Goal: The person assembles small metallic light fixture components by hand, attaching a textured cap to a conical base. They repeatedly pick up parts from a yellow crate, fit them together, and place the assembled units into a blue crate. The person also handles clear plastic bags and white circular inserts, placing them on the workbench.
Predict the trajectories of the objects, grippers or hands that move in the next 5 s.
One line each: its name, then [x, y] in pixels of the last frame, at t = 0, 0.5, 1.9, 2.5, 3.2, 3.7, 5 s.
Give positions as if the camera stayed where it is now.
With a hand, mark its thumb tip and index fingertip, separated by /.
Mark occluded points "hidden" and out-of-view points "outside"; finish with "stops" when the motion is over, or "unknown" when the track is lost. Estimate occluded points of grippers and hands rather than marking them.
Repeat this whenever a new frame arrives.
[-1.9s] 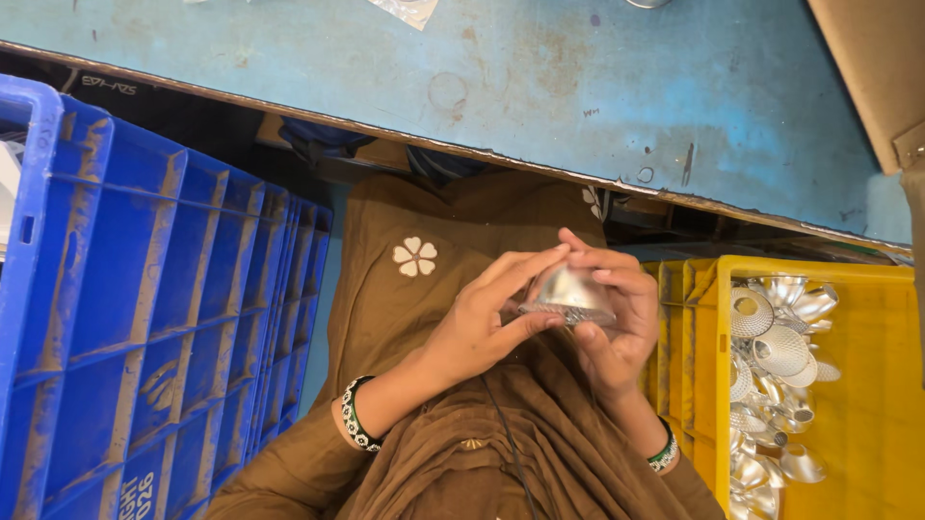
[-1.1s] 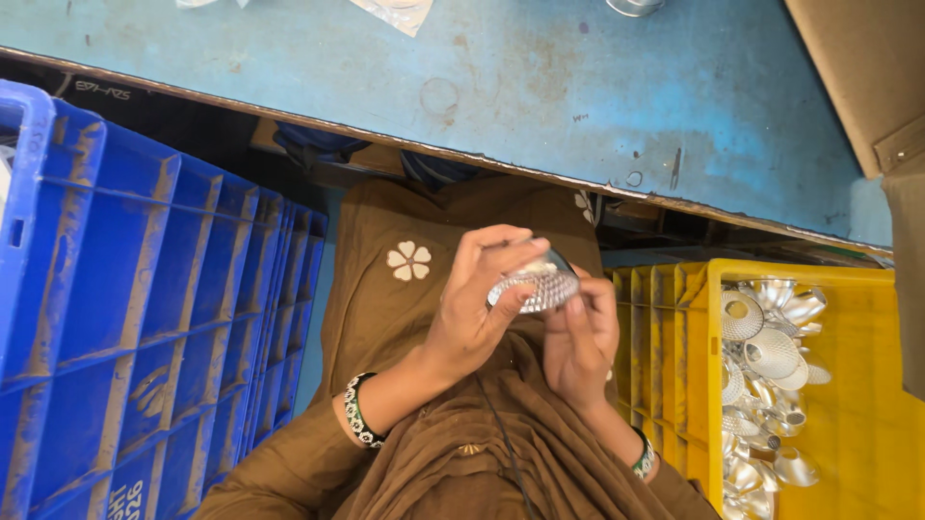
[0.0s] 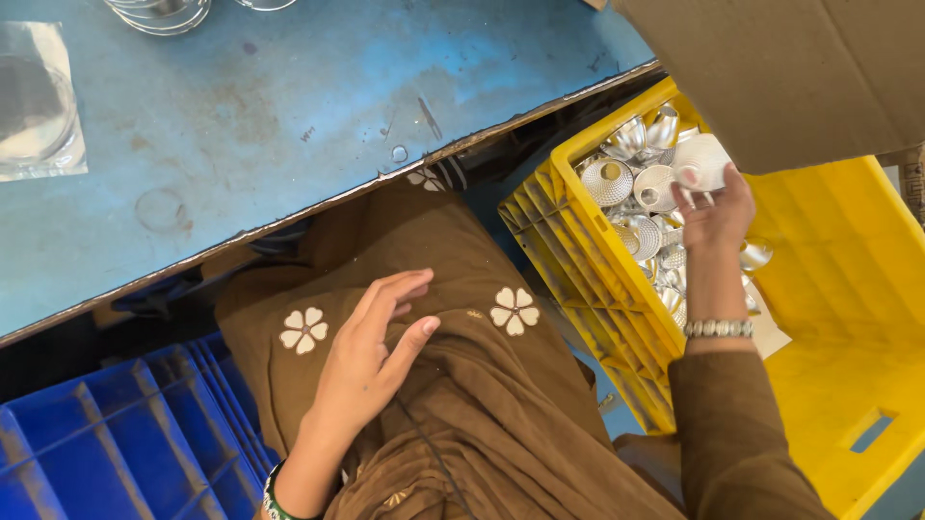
silver conical reflector: hidden hidden outside outside outside [360, 262] [337, 330]
clear round lens: hidden hidden outside [14, 120] [9, 130] [258, 303] [326, 342]
left hand: [433, 319]/[426, 272] [370, 323]/[358, 280] outside [82, 154]/outside [84, 167]/outside [285, 341]/[223, 267] [344, 397]/[292, 320]
right hand: [734, 162]/[727, 158] [744, 141]/[755, 139] [262, 94]/[246, 63] outside outside [405, 255]/[407, 252] [380, 354]/[382, 321]

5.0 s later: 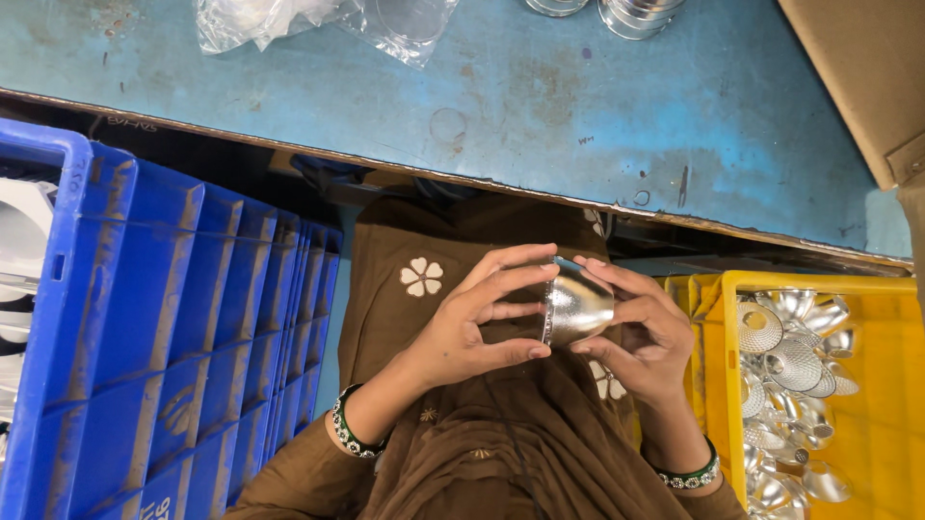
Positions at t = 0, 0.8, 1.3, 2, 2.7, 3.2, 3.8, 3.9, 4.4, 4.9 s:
silver conical reflector: [578, 305] [543, 300] [558, 302] [555, 310] [549, 330] [762, 320] hidden hidden hidden hidden
clear round lens: [549, 306] [537, 303] [558, 317] [551, 330] [547, 341] [746, 332] hidden hidden hidden hidden
left hand: [543, 357]/[555, 274] [538, 341]/[571, 315] [543, 328]/[540, 260] [542, 337]/[546, 275] [553, 339]/[557, 303] [566, 315]/[572, 268] [576, 329]/[586, 298] [577, 332]/[586, 300] [550, 291]/[560, 262] [441, 23]/outside
right hand: [576, 343]/[595, 319] [552, 333]/[583, 264] [557, 325]/[589, 280] [563, 342]/[574, 319] [569, 340]/[579, 312] [790, 318]/[792, 312] outside/[917, 385] outside/[918, 374] [923, 366]/[923, 364] [751, 289]/[753, 287]

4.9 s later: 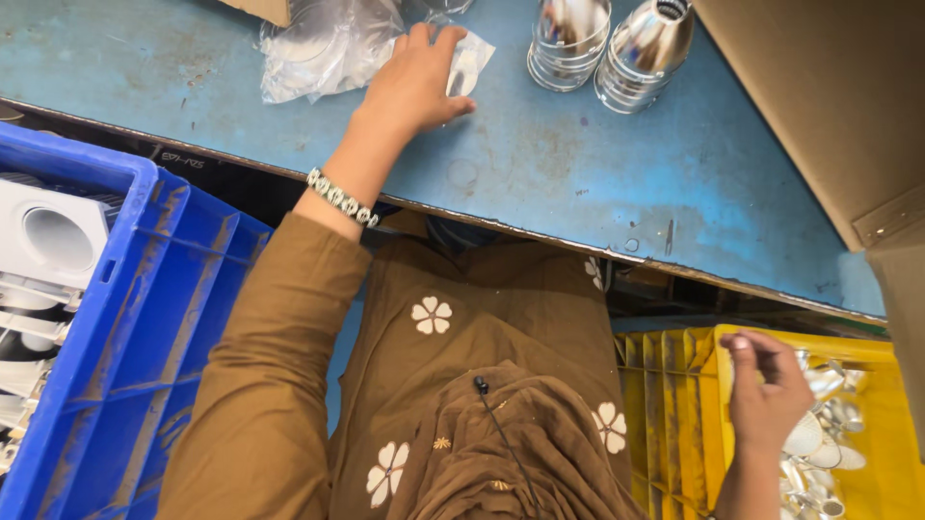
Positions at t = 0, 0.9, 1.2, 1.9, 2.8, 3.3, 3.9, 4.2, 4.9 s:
silver conical reflector: [652, 38] [652, 38] [643, 42] hidden [647, 293] [603, 335] [600, 341] stops
clear round lens: hidden [501, 122] [507, 128] [493, 145] [573, 336] [575, 334] [573, 343] stops
left hand: [468, 109]/[459, 33] [501, 147]/[499, 79] [510, 161]/[504, 85] [497, 157]/[485, 90] [565, 387]/[575, 295] [572, 388]/[575, 304] [572, 391]/[579, 307] stops
right hand: [739, 343]/[742, 341] [637, 80]/[667, 42] [647, 50]/[670, 28] unknown

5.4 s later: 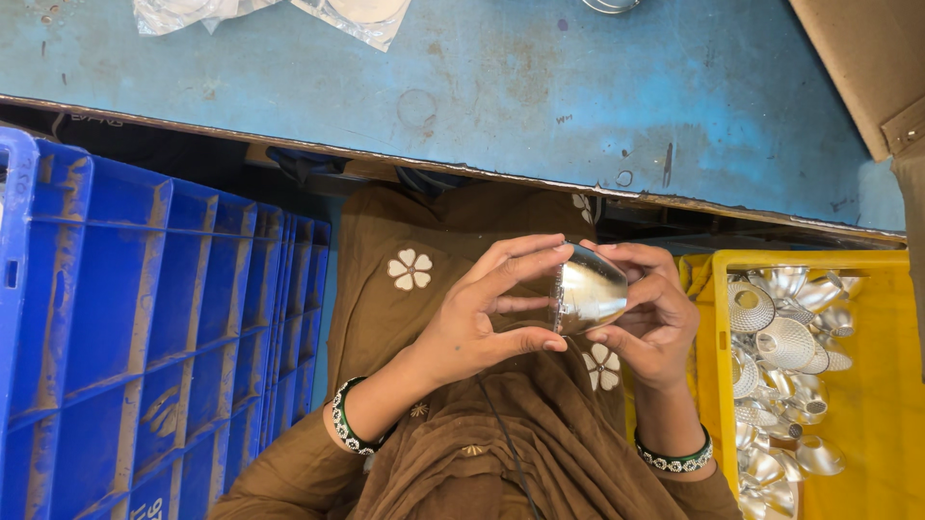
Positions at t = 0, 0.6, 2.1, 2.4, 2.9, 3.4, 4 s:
silver conical reflector: [588, 289] [549, 279] [576, 276] [549, 273] [565, 285] [559, 290] [570, 291]
clear round lens: [559, 293] [540, 282] [575, 281] [546, 275] [548, 289] [540, 295] [551, 292]
left hand: [557, 349]/[564, 255] [553, 335]/[565, 276] [570, 332]/[559, 246] [552, 316]/[564, 241] [559, 327]/[552, 246] [554, 333]/[546, 253] [551, 349]/[552, 254]
right hand: [592, 331]/[612, 312] [579, 326]/[605, 256] [603, 281]/[604, 257] [554, 287]/[574, 249] [563, 325]/[580, 252] [555, 329]/[572, 259] [564, 333]/[583, 266]

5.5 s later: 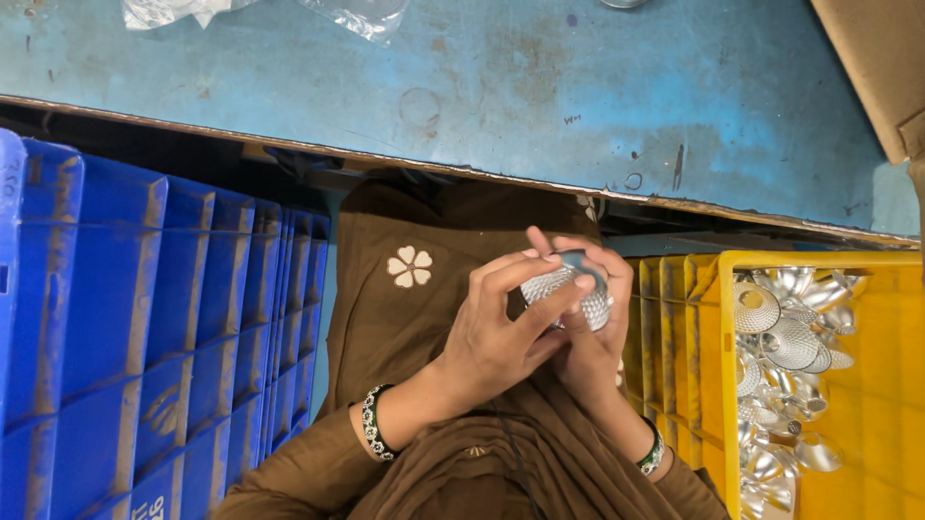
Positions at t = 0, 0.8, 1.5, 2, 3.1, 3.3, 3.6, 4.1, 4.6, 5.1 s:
silver conical reflector: [568, 290] [573, 285] [572, 279] [561, 290] [616, 303] [756, 304] [833, 324] hidden hidden hidden
clear round lens: [564, 296] [550, 287] [575, 299] [563, 309] [621, 308] [758, 308] [834, 322] hidden hidden hidden
left hand: [561, 328]/[578, 284] [550, 321]/[570, 270] [562, 312]/[548, 249] [567, 322]/[578, 273] [582, 332]/[574, 244] [568, 332]/[580, 273] [541, 339]/[552, 291] [523, 323]/[528, 298] [467, 261]/[522, 249] [395, 126]/[407, 90]
right hand: [570, 306]/[590, 253] [574, 317]/[586, 298] [614, 300]/[612, 278] [577, 318]/[596, 284] [650, 289]/[648, 270] [785, 295]/[793, 288] [868, 346]/[865, 338] [803, 302]/[829, 300] [451, 364]/[442, 297] [540, 265]/[541, 243]

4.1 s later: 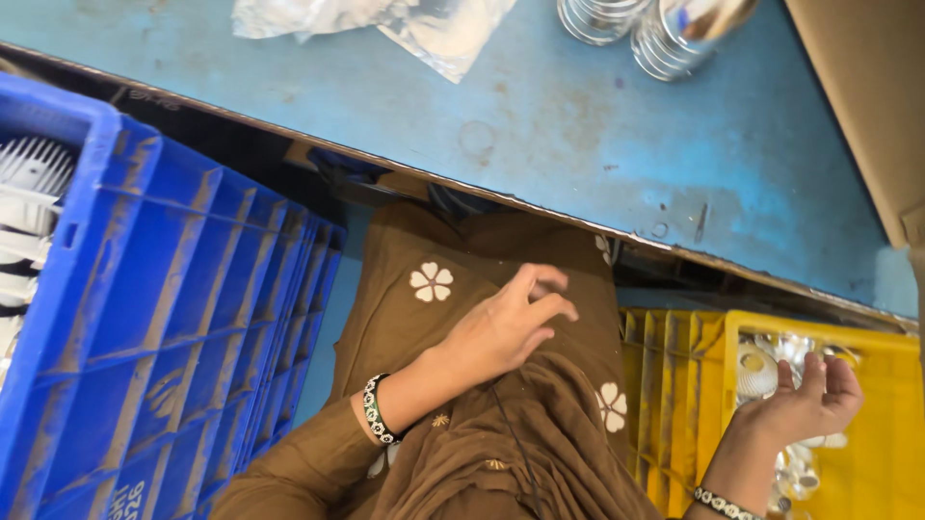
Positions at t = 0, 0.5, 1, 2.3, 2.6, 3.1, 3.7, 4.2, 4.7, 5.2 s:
clear plastic bag of lenses: hidden hidden outside outside outside outside [577, 283] [554, 322] [548, 308] [550, 306]
left hand: [556, 337]/[564, 313] [508, 273]/[559, 270] [482, 137]/[493, 111] outside outside outside [566, 282]/[555, 255] [551, 326]/[544, 293] [540, 306]/[539, 269] [543, 305]/[539, 270]
right hand: [811, 360]/[836, 361] [487, 365]/[484, 301] [582, 282]/[586, 262] [600, 153]/[647, 115] [599, 155]/[644, 118] [598, 155]/[642, 123] [620, 301]/[638, 277] [595, 323]/[591, 327] [596, 328]/[596, 322] [581, 325]/[595, 311]

